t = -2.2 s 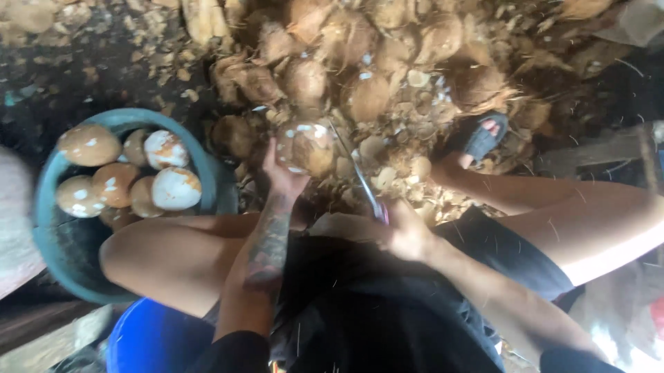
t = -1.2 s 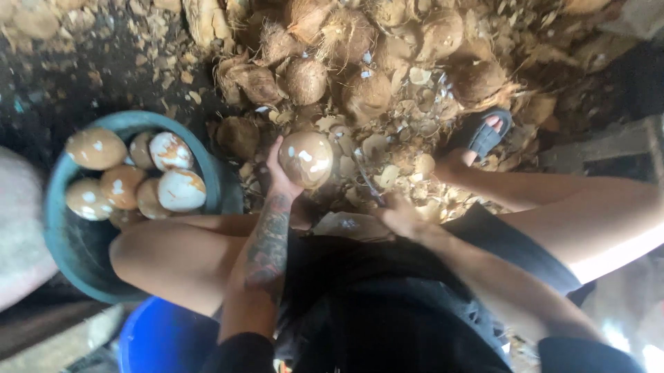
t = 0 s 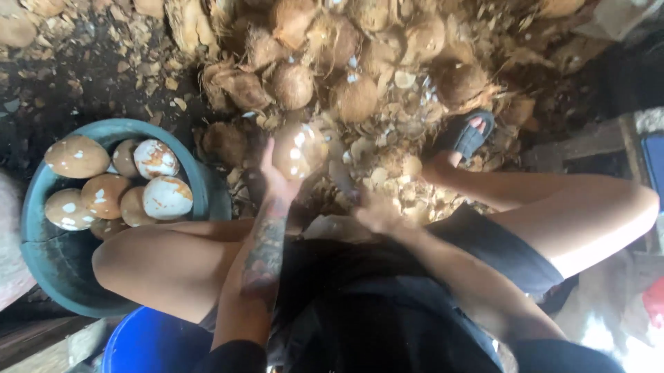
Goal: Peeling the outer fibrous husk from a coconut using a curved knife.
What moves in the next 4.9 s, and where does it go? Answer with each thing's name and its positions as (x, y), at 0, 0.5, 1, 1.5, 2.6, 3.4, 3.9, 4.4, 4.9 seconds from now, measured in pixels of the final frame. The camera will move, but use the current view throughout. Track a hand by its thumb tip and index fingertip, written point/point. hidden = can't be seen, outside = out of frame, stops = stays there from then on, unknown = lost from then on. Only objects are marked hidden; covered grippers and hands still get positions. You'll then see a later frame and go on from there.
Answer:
brown coconut with white patches: (300, 151) (302, 155) (311, 168) (298, 153) (305, 162) (300, 162) (298, 156) (284, 143) (297, 152)
curved knife with purple-wrapped handle: (343, 178) (388, 216) (486, 199) (342, 180) (376, 167) (419, 232) (401, 184) (372, 158) (339, 179)
left hand: (270, 135)/(290, 133) (272, 140)/(297, 140) (282, 149)/(305, 148) (267, 144)/(288, 138) (276, 137)/(295, 137) (269, 143)/(291, 139) (266, 140)/(290, 135) (247, 133)/(271, 122) (265, 137)/(289, 131)
right hand: (358, 210)/(364, 211) (360, 211)/(358, 200) (379, 208)/(379, 210) (353, 225)/(353, 217) (365, 208)/(369, 219) (363, 225)/(366, 222) (365, 217)/(360, 211) (366, 209)/(367, 213) (356, 220)/(356, 216)

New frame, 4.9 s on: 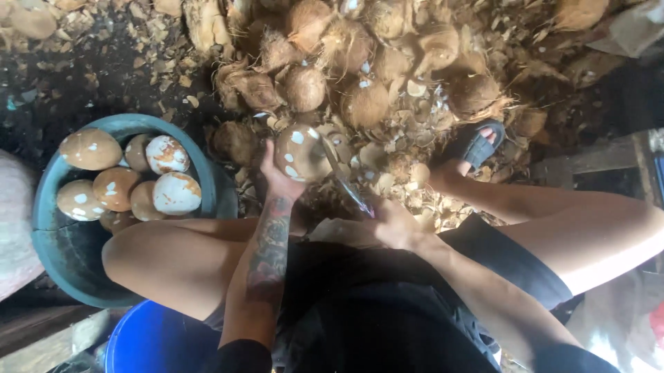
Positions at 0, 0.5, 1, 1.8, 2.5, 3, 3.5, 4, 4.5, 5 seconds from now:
brown coconut with white patches: (303, 153) (304, 152) (301, 148) (298, 145) (291, 148) (305, 157) (297, 149) (304, 153) (302, 150) (314, 153)
curved knife with purple-wrapped handle: (344, 181) (331, 194) (389, 220) (394, 179) (362, 168) (356, 195) (371, 154) (364, 177) (358, 183) (381, 165)
left hand: (271, 137)/(295, 132) (268, 136)/(295, 124) (260, 136)/(287, 127) (261, 131)/(284, 122) (269, 130)/(292, 122) (280, 137)/(296, 136) (265, 135)/(287, 127) (267, 135)/(291, 131) (268, 136)/(290, 130) (269, 142)/(305, 129)
right hand: (360, 223)/(360, 220) (339, 252)/(343, 262) (373, 210)/(372, 216) (383, 216)/(377, 213) (352, 195)/(360, 204) (366, 211)/(373, 218) (350, 212)/(357, 207) (360, 211)/(361, 206) (350, 210)/(352, 206) (383, 204)/(375, 191)

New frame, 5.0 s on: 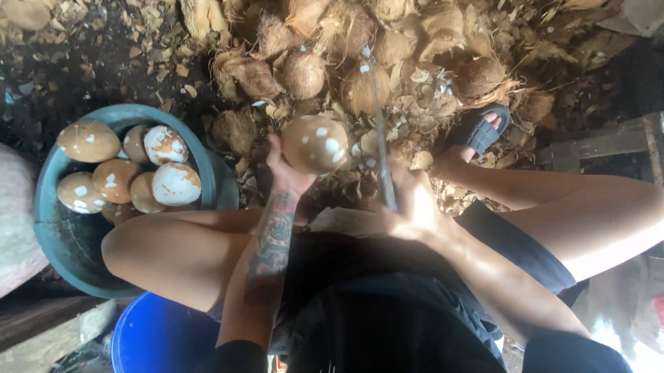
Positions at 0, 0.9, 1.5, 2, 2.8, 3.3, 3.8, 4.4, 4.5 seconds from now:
curved knife with purple-wrapped handle: (383, 155) (363, 168) (384, 142) (356, 154) (348, 158) (340, 164) (355, 151) (359, 149) (355, 166)
left hand: (269, 133)/(306, 119) (292, 132)/(306, 128) (284, 126)/(300, 123) (283, 121)/(302, 121) (276, 128)/(300, 123) (275, 126)/(299, 121) (276, 131)/(301, 124) (279, 123)/(306, 119) (287, 123)/(313, 122)
right hand: (385, 196)/(377, 183) (364, 199)/(368, 191) (381, 187)/(377, 172) (368, 197)/(368, 191) (362, 197)/(360, 175) (362, 197)/(354, 171) (368, 187)/(365, 180) (361, 194)/(368, 186) (358, 202)/(361, 180)

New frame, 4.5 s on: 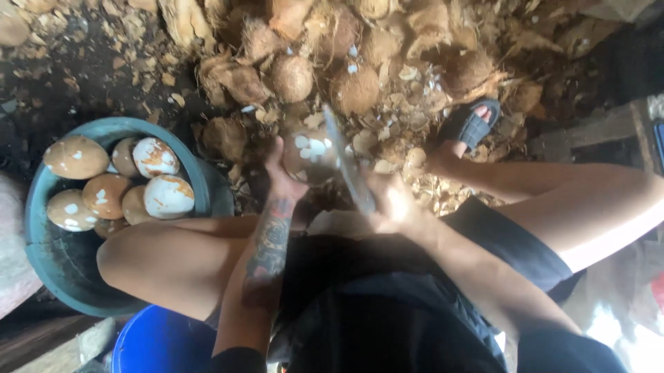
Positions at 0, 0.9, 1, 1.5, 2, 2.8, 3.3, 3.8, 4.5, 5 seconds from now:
brown coconut with white patches: (310, 155) (310, 138) (315, 145) (315, 143) (313, 139) (307, 138) (319, 147) (319, 150) (311, 142) (311, 141)
curved knife with purple-wrapped handle: (349, 166) (342, 158) (337, 166) (355, 162) (355, 143) (368, 139) (366, 152) (347, 164) (364, 154) (350, 159)
left hand: (277, 126)/(304, 124) (284, 121)/(302, 123) (286, 124)/(304, 127) (288, 122)/(289, 131) (288, 121)/(296, 126) (274, 115)/(281, 130) (291, 129)/(294, 131) (294, 128)/(284, 141) (276, 125)/(300, 123) (277, 121)/(295, 128)
right hand: (354, 202)/(355, 180) (358, 196)/(358, 168) (357, 201)/(355, 171) (362, 183)/(368, 182) (361, 175)/(365, 175) (361, 169)/(368, 166) (376, 190)/(375, 186) (363, 196)/(364, 185) (366, 183)/(368, 184) (366, 193)/(368, 174)

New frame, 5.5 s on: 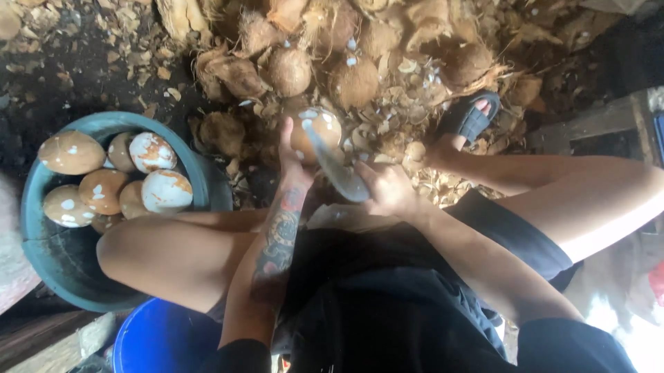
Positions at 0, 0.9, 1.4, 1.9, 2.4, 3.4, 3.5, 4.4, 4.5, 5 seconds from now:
brown coconut with white patches: (315, 135) (326, 148) (328, 153) (331, 156) (328, 152) (300, 141) (292, 142) (206, 122) (154, 119) (87, 134)
curved knife with purple-wrapped handle: (333, 166) (330, 176) (339, 155) (351, 151) (338, 165) (360, 142) (360, 121) (334, 156) stops
left hand: (287, 109)/(292, 130) (303, 132)/(315, 130) (314, 129)/(318, 128) (314, 133)/(316, 132) (298, 133)/(313, 129) (275, 125)/(279, 130) (266, 129)/(275, 132) (205, 94)/(211, 98) (144, 93)/(160, 95) (105, 188)/(117, 186)
right hand: (355, 194)/(358, 169) (348, 211)/(358, 180) (344, 182)/(362, 172) (364, 174)/(372, 176) (350, 204)/(364, 179) (352, 152)/(355, 150) (347, 145)/(361, 141) (210, 144)/(217, 95) (171, 132)/(171, 83) (117, 153)/(96, 106)

